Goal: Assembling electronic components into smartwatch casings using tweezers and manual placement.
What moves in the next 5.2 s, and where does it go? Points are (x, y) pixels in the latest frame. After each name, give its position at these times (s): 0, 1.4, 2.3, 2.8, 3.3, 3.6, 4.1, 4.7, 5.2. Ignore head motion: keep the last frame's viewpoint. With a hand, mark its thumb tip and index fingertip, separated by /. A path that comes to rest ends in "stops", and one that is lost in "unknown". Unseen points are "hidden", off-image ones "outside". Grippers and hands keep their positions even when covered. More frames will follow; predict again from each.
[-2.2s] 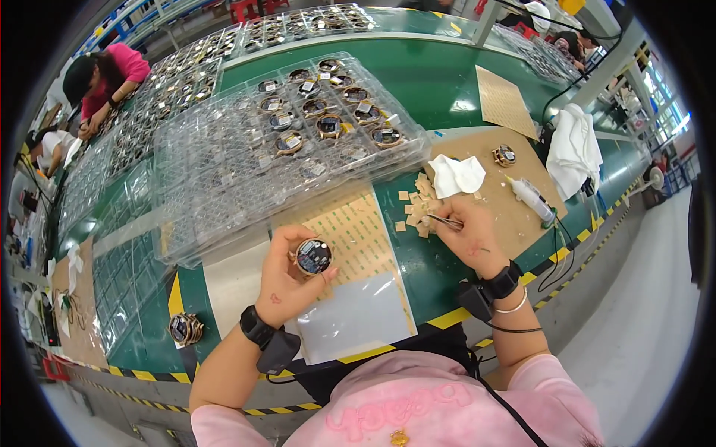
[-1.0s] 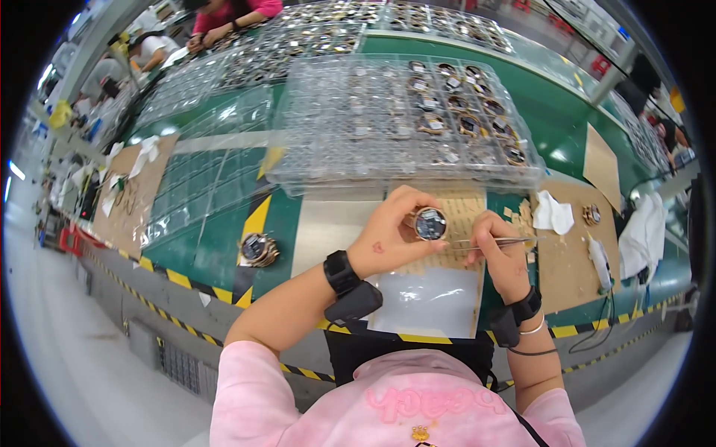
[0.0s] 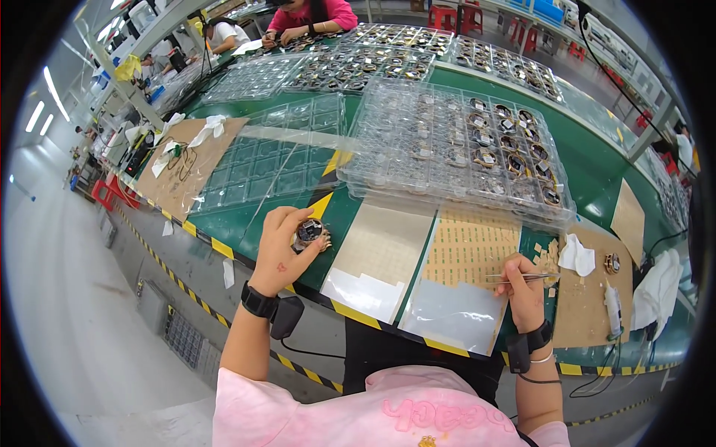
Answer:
round gold smartwatch casing: (309, 230) (305, 216) (319, 167) (313, 162) (309, 154) (316, 139) (327, 152) stops
stack of gold smartwatch casings: (314, 240) (307, 223) (322, 175) stops
left hand: (314, 238)/(310, 215) (313, 234)/(312, 213) (322, 183)/(330, 157) (317, 179)/(319, 149) (312, 170)/(313, 146) (321, 155)/(317, 134) (316, 162)/(308, 149) (316, 183)/(314, 159) (311, 156)/(305, 137)
right hand: (509, 262)/(505, 274) (498, 268)/(498, 281) (496, 270)/(496, 281) stops

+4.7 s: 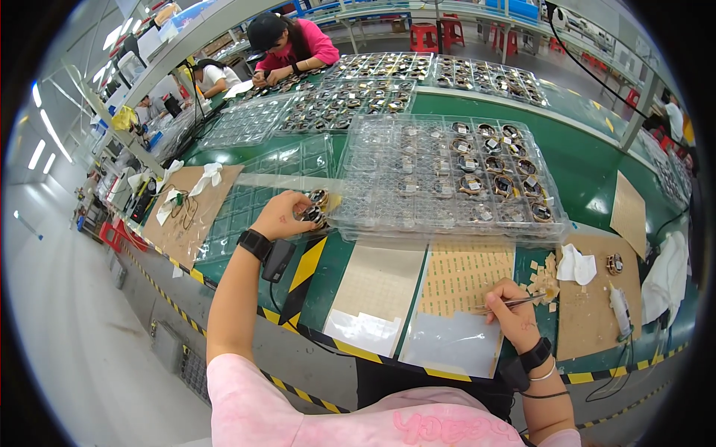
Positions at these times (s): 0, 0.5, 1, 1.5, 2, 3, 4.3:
metal tweezers: (515, 303) (513, 303) (512, 303) (506, 312) (489, 318) (497, 316) hidden
gold smartwatch casing with silver battery: (502, 186) (502, 186) (502, 186) (502, 186) (497, 184) (468, 179) (300, 214)
left hand: (312, 227)/(308, 204) (305, 201)/(298, 182) (306, 164)/(298, 167) (469, 170)/(460, 169) (488, 183)/(482, 176) (467, 164)/(469, 163) (307, 226)/(301, 199)
right hand: (489, 296)/(491, 307) (486, 297)/(490, 307) (483, 298)/(484, 307) (478, 301)/(479, 304) (468, 307)/(471, 308) (471, 308)/(475, 307) unknown

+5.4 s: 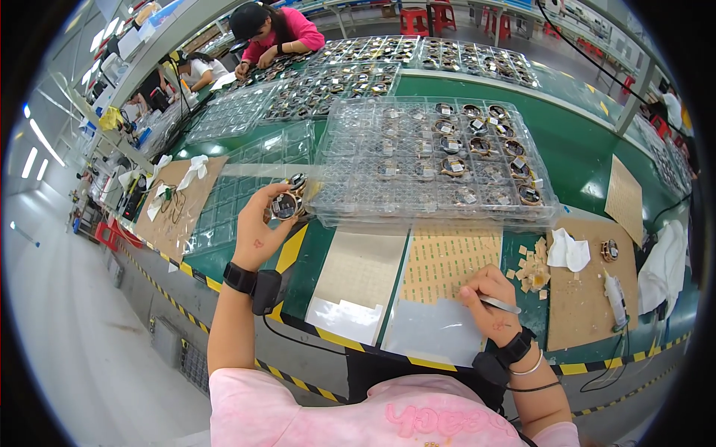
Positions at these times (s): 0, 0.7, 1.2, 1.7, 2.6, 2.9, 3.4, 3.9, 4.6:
metal tweezers: (497, 303) (500, 302) (484, 296) (472, 269) (496, 261) (492, 264) (474, 277) (489, 278) (497, 271)
gold smartwatch casing with silver battery: (284, 206) (279, 204) (421, 226) (441, 228) (456, 228) (454, 232) (452, 239) (455, 245) (460, 251)
left hand: (290, 219)/(286, 189) (266, 207)/(280, 183) (423, 237)/(424, 210) (451, 230)/(448, 203) (462, 229)/(467, 208) (462, 235)/(469, 212) (458, 245)/(464, 220) (461, 253)/(463, 226) (470, 261)/(475, 240)
right hand: (463, 291)/(468, 292) (469, 288)/(472, 295) (463, 281)/(460, 277) (454, 264)/(456, 254) (466, 260)/(467, 255) (464, 262)/(465, 257) (460, 275)/(467, 269) (472, 274)/(478, 270) (479, 263)/(482, 264)

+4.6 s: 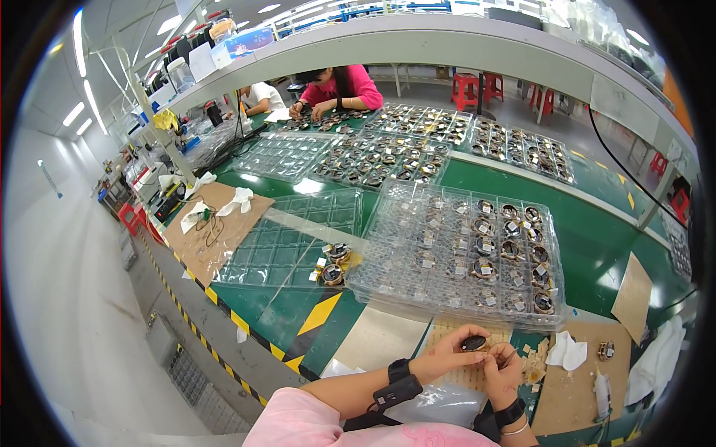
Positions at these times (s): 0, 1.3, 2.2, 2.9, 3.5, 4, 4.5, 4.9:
metal tweezers: (500, 363) (497, 365) (499, 373) (499, 374) (498, 376) (497, 378) (483, 376) (507, 377)
gold smartwatch casing with silver battery: (472, 343) (468, 346) (468, 351) (469, 355) (469, 353) (469, 350) (449, 335) (454, 330)
left hand: (479, 353)/(487, 334) (479, 355)/(483, 345) (481, 359)/(481, 347) (484, 363)/(481, 351) (482, 360)/(479, 349) (482, 354)/(479, 346) (468, 342)/(466, 335) (462, 331)/(466, 327)
right hand: (486, 354)/(488, 355) (484, 356)/(490, 358) (484, 364)/(490, 364) (483, 366)/(491, 367) (483, 367)/(490, 368) (484, 369)/(490, 368) (474, 366)/(480, 363) (493, 362)/(497, 363)

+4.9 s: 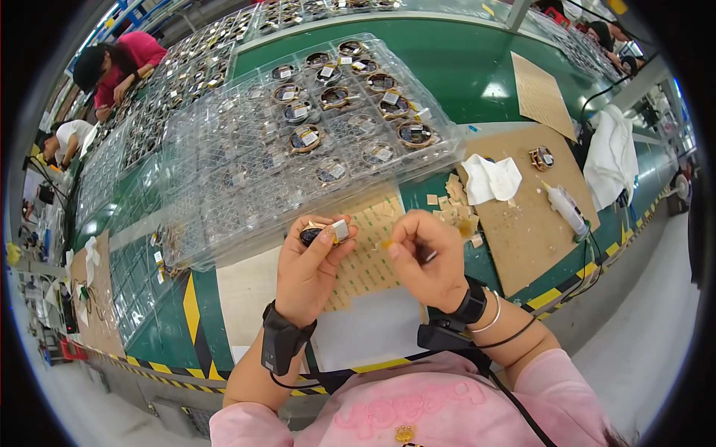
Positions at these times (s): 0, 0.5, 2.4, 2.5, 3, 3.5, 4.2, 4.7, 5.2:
metal tweezers: (426, 256) (449, 219) (410, 287) (408, 286) (408, 284) (407, 279) (422, 268) (419, 261) (407, 271)
gold smartwatch casing with silver battery: (315, 235) (322, 234) (333, 249) (332, 248) (334, 252) (335, 247) (358, 250) (359, 251) (355, 258)
left hand: (325, 230)/(330, 221) (322, 229)/(331, 217) (329, 234)/(349, 234) (328, 231)/(349, 233) (333, 239)/(351, 237) (345, 247)/(350, 234) (383, 255)/(388, 236) (387, 259)/(388, 245) (381, 266)/(379, 249)
right hand: (393, 247)/(398, 245) (412, 224)/(418, 224) (374, 265)/(366, 248) (373, 264)/(365, 246) (375, 262)/(367, 241) (376, 252)/(370, 239) (396, 248)/(398, 250) (391, 257)/(398, 250) (383, 268)/(392, 257)

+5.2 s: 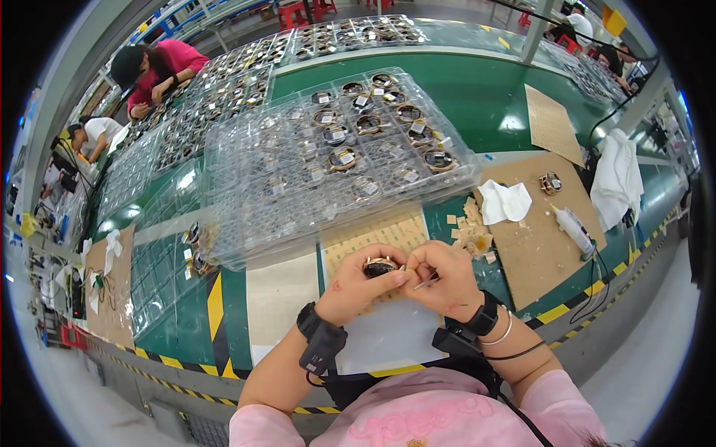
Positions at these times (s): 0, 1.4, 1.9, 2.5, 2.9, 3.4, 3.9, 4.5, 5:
metal tweezers: (426, 282) (407, 276) (392, 274) (389, 275) (392, 266) (391, 264) (385, 271) (427, 267) (481, 232)
gold smartwatch casing with silver battery: (379, 268) (371, 268) (366, 265) (367, 268) (372, 274) (367, 271) (368, 271) (347, 245) (364, 262)
left hand: (403, 276)/(401, 262) (393, 270)/(390, 243) (383, 265)/(378, 238) (381, 270)/(383, 250) (378, 262)/(386, 254) (376, 262)/(378, 254) (380, 267)/(382, 255) (358, 238)/(361, 230) (373, 252)/(378, 240)
right hand: (404, 279)/(413, 268) (397, 277)/(401, 262) (392, 275)/(394, 262) (393, 279)/(398, 264) (393, 275)/(401, 259) (392, 272)/(394, 260) (389, 278)/(398, 264) (409, 275)/(416, 263) (480, 237)/(488, 236)

